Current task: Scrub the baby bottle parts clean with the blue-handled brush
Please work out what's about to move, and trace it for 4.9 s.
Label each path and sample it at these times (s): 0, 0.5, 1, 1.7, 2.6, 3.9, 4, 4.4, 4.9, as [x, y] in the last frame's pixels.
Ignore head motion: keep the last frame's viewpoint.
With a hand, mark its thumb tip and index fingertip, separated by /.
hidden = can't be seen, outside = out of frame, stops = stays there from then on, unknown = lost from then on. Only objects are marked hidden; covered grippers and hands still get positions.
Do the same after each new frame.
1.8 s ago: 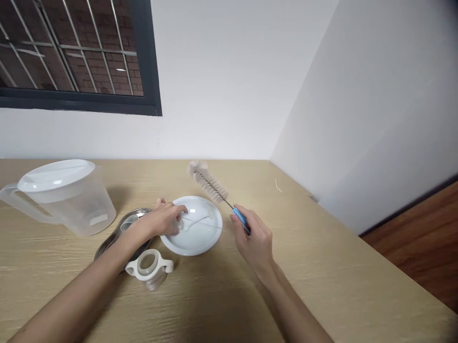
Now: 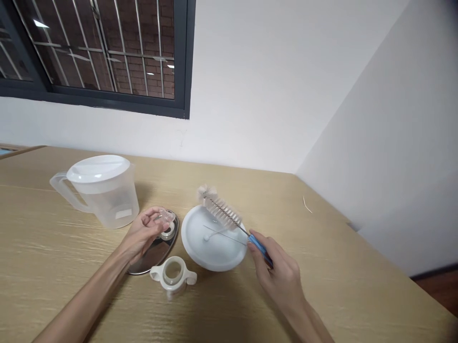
blue-handled bottle brush: [234, 223] [220, 235] [219, 237] [218, 235] [220, 233] [218, 237] [222, 232] stops
clear baby bottle nipple: [167, 217] [174, 224] [172, 219] [176, 219] [179, 221] [178, 220] [177, 219] [175, 216] [174, 214]
left hand: [172, 226]/[165, 213] [177, 231]/[169, 212] [174, 223]/[164, 211] [177, 226]/[172, 215] [177, 226]/[169, 211] [176, 222]/[174, 214] [175, 222]/[175, 214] [171, 220]/[172, 218] [171, 220]/[172, 218]
right hand: [253, 246]/[250, 234] [244, 257]/[237, 242] stops

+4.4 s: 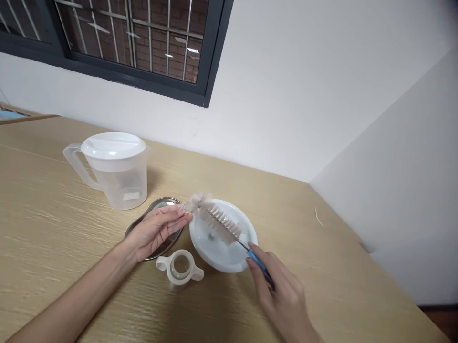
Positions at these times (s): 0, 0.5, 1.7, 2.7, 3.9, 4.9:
clear baby bottle nipple: [187, 208] [186, 206] [186, 214] [188, 216] stops
left hand: [184, 212]/[184, 210] [184, 212]/[185, 210] [178, 217]/[180, 207] [173, 224]/[183, 223] [173, 222]/[185, 217] [173, 224]/[184, 223]

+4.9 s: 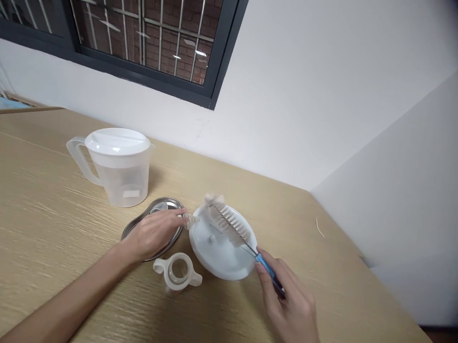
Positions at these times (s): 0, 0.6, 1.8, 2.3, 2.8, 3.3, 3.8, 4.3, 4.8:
clear baby bottle nipple: [189, 220] [188, 219] [187, 213] [189, 208] [188, 209] [194, 216] [193, 218] [191, 219] [190, 213]
left hand: [173, 225]/[184, 224] [175, 223]/[185, 221] [180, 219]/[180, 210] [187, 212]/[174, 202] [183, 206]/[176, 200] [189, 216]/[177, 201] [189, 217]/[177, 200] [186, 214]/[176, 199] [183, 209]/[175, 198]

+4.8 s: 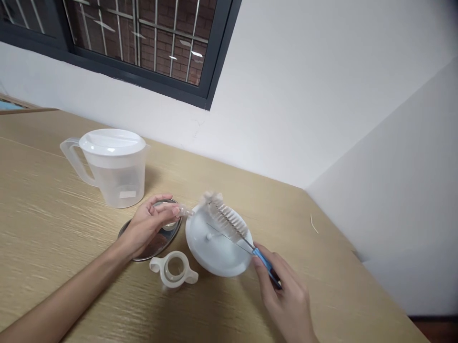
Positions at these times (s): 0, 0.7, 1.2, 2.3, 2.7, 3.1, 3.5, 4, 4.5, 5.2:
blue-handled bottle brush: [240, 235] [235, 237] [234, 236] [225, 240] [230, 240] [233, 238] [230, 239] [231, 239] [238, 235] [239, 236]
left hand: [179, 208]/[171, 198] [181, 212]/[186, 212] [181, 210]/[182, 213] [175, 210]/[177, 212] [175, 210]/[176, 211] [174, 208]/[176, 210] [175, 210]/[177, 211] [176, 209]/[177, 212] [179, 210]/[180, 206] [187, 223]/[182, 203]
right hand: [257, 263]/[252, 249] [253, 267]/[250, 250] [251, 265]/[247, 247] [245, 269]/[240, 251] [248, 269]/[245, 251] [250, 268]/[247, 251] [250, 266]/[246, 250] [252, 267]/[247, 250] [255, 264]/[252, 248] [256, 265]/[252, 248]

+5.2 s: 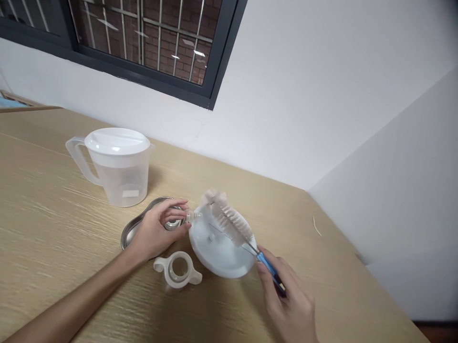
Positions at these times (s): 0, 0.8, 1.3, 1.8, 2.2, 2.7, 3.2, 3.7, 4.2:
blue-handled bottle brush: [243, 237] [245, 236] [231, 243] [239, 240] [243, 240] [239, 241] [234, 242] [243, 238] [238, 241]

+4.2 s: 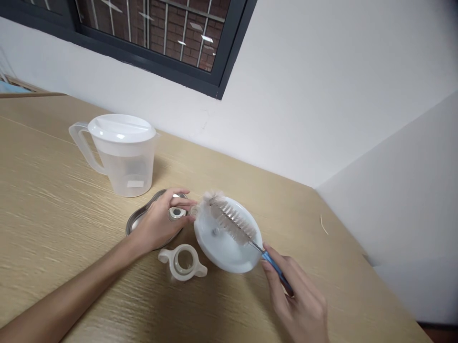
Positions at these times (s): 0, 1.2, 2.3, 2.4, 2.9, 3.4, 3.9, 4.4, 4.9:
blue-handled bottle brush: [245, 236] [241, 239] [250, 237] [246, 240] [252, 235] stops
left hand: [194, 216]/[188, 194] [198, 219]/[192, 200] [199, 219]/[189, 200] [199, 219]/[189, 200] [199, 219]/[188, 200] [197, 224]/[195, 205] [195, 223]/[195, 209] [190, 212]/[192, 199] [194, 212]/[194, 205]
right hand: [268, 266]/[264, 247] [264, 267]/[258, 249] [272, 264]/[271, 248] [270, 266]/[267, 250] [274, 264]/[275, 248] [275, 264]/[274, 248] [272, 263]/[271, 248] [271, 262]/[269, 247] [270, 261]/[267, 247]

